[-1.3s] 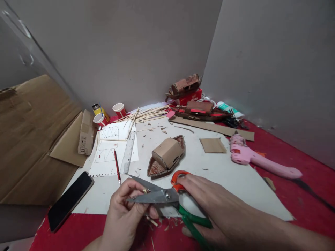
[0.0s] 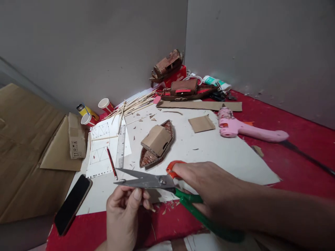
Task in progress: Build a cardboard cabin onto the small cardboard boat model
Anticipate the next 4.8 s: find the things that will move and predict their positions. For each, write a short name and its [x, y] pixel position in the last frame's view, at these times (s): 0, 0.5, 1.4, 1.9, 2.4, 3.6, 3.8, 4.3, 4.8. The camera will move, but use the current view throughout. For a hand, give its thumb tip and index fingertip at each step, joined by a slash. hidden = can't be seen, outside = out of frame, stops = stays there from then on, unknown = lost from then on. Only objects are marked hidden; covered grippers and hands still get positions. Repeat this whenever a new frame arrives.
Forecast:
scissors with orange and green handles: [165, 183] [165, 184] [168, 188] [169, 190] [170, 190] [170, 188] [170, 177] [177, 164] [193, 123]
short wooden stick piece: [143, 188] [143, 187] [144, 190] [149, 193] [150, 193] [142, 185] [141, 184] [140, 182] [152, 173]
left hand: [140, 191]/[141, 194] [142, 194]/[143, 192] [145, 198]/[145, 197] [152, 202]/[151, 200] [152, 202]/[149, 198] [147, 195]/[151, 200] [141, 189]/[145, 188] [140, 186]/[140, 183] [150, 177]/[148, 171]
right hand: [183, 191]/[181, 188] [182, 190]/[175, 181] [189, 197]/[182, 189] [191, 198]/[179, 186] [190, 199]/[180, 186] [192, 196]/[192, 192] [192, 189]/[193, 187] [190, 175]/[201, 171] [209, 133]/[216, 132]

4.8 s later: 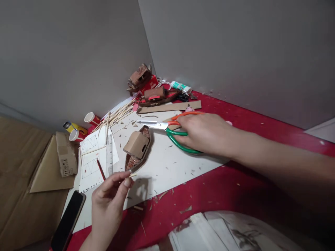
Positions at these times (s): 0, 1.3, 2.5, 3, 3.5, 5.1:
scissors with orange and green handles: [164, 126] [164, 124] [165, 129] [165, 129] [165, 129] [162, 134]
small cardboard boat with plain cabin: [138, 147] [138, 147] [138, 147] [138, 147] [139, 145] [126, 159]
short wooden stick piece: [132, 176] hidden hidden [157, 146] [159, 163] [153, 174]
left hand: [130, 179]/[129, 174] [145, 143]/[147, 142] [148, 148]/[151, 145] [139, 152]/[126, 132] [143, 156]/[125, 135] [115, 178]/[111, 158]
right hand: [175, 133]/[181, 131] [178, 132]/[175, 123] [160, 151]/[157, 148] [158, 148]/[158, 153] [161, 164]/[158, 166] [181, 142]/[167, 132]

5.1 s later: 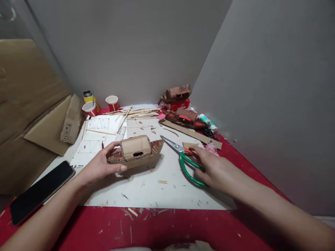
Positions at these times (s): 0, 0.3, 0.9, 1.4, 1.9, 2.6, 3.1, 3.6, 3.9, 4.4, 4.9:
scissors with orange and green handles: [181, 149] [181, 147] [181, 141] [194, 173] [177, 172] [176, 172] [180, 179] [186, 177] [189, 175] [176, 183] [174, 188]
small cardboard boat with plain cabin: [137, 153] [143, 161] [151, 160] [129, 149] [122, 147] [122, 150] [126, 153] [124, 151] [133, 156] [130, 165] [130, 165]
left hand: [128, 166]/[125, 145] [129, 180]/[130, 149] [136, 171]/[132, 142] [121, 156]/[124, 140] [122, 157]/[117, 144] [127, 164]/[115, 143] [127, 165]/[120, 146] [124, 162]/[118, 145] [135, 166]/[127, 149] [111, 189]/[107, 177] [138, 192]/[135, 202]

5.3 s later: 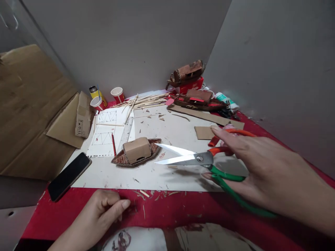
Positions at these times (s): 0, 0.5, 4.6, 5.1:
scissors with orange and green handles: [203, 159] [187, 142] hidden hidden
small cardboard boat with plain cabin: [137, 152] [137, 152] [117, 152] [108, 153]
left hand: [126, 196]/[119, 219] [127, 167]/[122, 150] [121, 163]/[115, 143] [117, 164]/[107, 145]
right hand: [216, 168]/[214, 128] [186, 155]/[181, 133] unknown

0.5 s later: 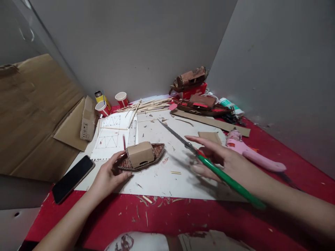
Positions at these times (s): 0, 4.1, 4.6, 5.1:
scissors with orange and green handles: [191, 147] hidden hidden [166, 181]
small cardboard boat with plain cabin: [141, 156] [121, 156] [113, 156] [117, 151]
left hand: [130, 171]/[126, 154] [125, 167]/[119, 147] [121, 168]/[111, 149] [119, 166]/[107, 151]

